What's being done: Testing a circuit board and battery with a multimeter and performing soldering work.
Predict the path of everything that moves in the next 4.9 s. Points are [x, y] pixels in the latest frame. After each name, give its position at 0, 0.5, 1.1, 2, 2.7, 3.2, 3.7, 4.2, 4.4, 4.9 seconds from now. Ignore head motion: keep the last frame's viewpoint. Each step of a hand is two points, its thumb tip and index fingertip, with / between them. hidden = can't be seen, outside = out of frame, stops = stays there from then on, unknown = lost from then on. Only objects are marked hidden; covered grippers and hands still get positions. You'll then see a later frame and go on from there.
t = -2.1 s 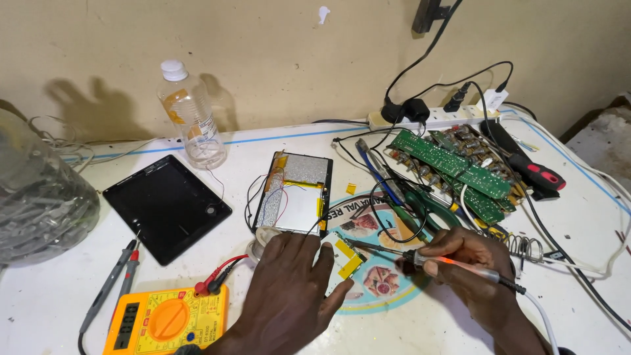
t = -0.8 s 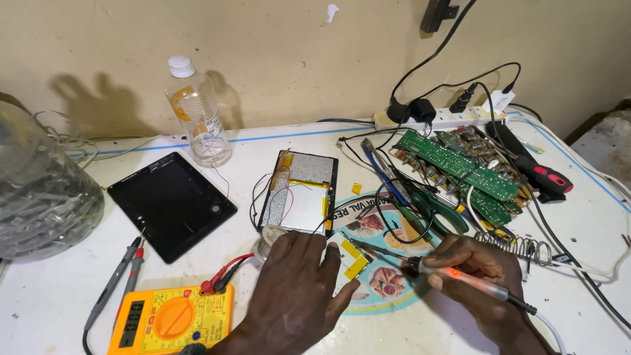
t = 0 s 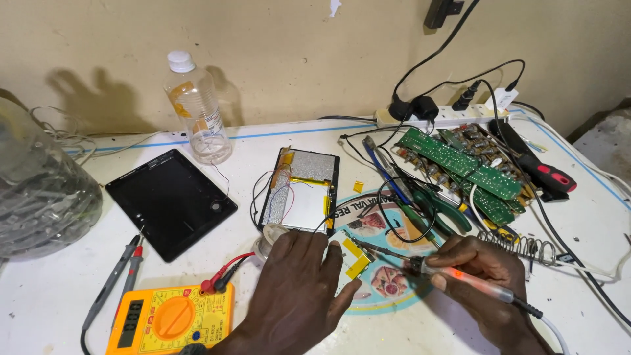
soldering iron with translucent handle: [443, 270] [444, 270] [443, 271] [442, 273] [447, 276] [454, 268] [458, 265] [462, 265] stops
yellow multimeter: [174, 318] [174, 318] [174, 318] [174, 318] [174, 318] [174, 318] [162, 298] stops
left hand: [362, 280]/[335, 248] [362, 281]/[334, 247] [361, 282]/[336, 246] [360, 280]/[335, 245] [358, 280]/[336, 240] [353, 276]/[340, 236] [332, 278]/[337, 230] [328, 277]/[342, 234] [323, 273]/[345, 238] [324, 269]/[344, 242]
right hand: [437, 281]/[435, 269] [439, 279]/[436, 268] [438, 278]/[434, 267] [434, 278]/[433, 269] [434, 282]/[435, 269] [444, 275]/[442, 260] [456, 270]/[448, 252] [464, 267]/[452, 257] [466, 268]/[456, 256] [472, 270]/[458, 255]

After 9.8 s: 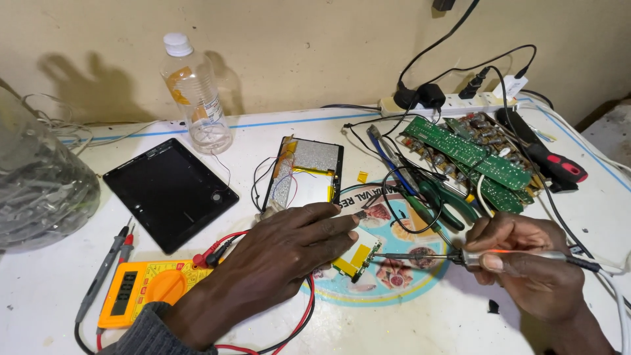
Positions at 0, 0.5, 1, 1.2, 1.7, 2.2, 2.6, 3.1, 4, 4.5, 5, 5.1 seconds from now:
soldering iron with translucent handle: [483, 258] [483, 256] [483, 257] [483, 258] [484, 257] [482, 258] [466, 265] [457, 272] [447, 279] [447, 279] [439, 285] [441, 283]
left hand: [326, 256]/[355, 235] [327, 257]/[356, 238] [326, 257]/[355, 237] [327, 257]/[356, 237] [327, 257]/[356, 238] [328, 256]/[350, 229] [343, 274]/[339, 238] [345, 273]/[336, 240] stops
right hand: [490, 258]/[475, 250] [489, 252]/[475, 251] [493, 257]/[475, 250] [493, 263]/[476, 252] [490, 256]/[475, 252] [485, 262]/[470, 248] [457, 270]/[449, 257] [446, 274]/[441, 262] [433, 283]/[434, 268] [432, 284]/[433, 268] [427, 288]/[421, 268] [429, 285]/[426, 271]

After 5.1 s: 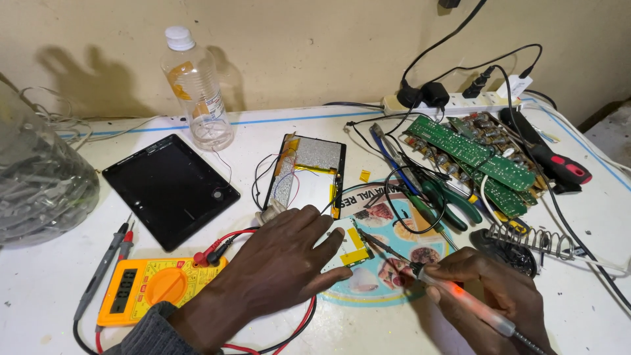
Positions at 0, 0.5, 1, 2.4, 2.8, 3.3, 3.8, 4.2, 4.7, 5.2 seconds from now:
soldering iron with translucent handle: [446, 285] [454, 277] [460, 282] [433, 290] [416, 295] [401, 301] [375, 303] [433, 284] [434, 292] [435, 293]
right hand: [434, 287]/[430, 272] [442, 285]/[435, 268] [445, 291]/[436, 283] [422, 301]/[414, 290] [407, 306]/[412, 304] [385, 305]/[393, 314] [374, 319]/[370, 309] [411, 286]/[417, 267] [416, 284]/[421, 283] [414, 287]/[420, 284]

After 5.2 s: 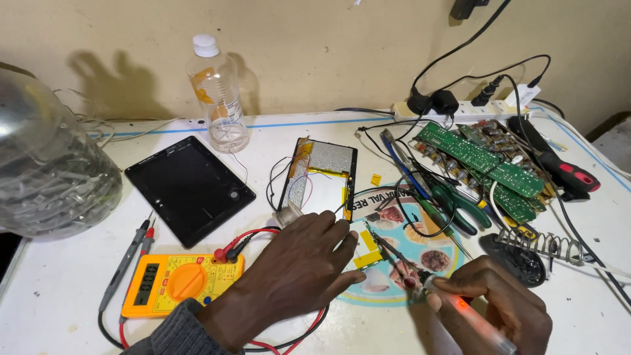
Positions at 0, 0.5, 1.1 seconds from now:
soldering iron with translucent handle: [448, 293] [443, 296] [419, 255]
small white circuit board with yellow tape: [360, 247] [355, 248] [334, 206]
left hand: [364, 279]/[344, 249] [358, 279]/[360, 222] [343, 229]/[330, 192]
right hand: [427, 287]/[433, 284] [429, 292]/[431, 289] [406, 255]/[414, 251]

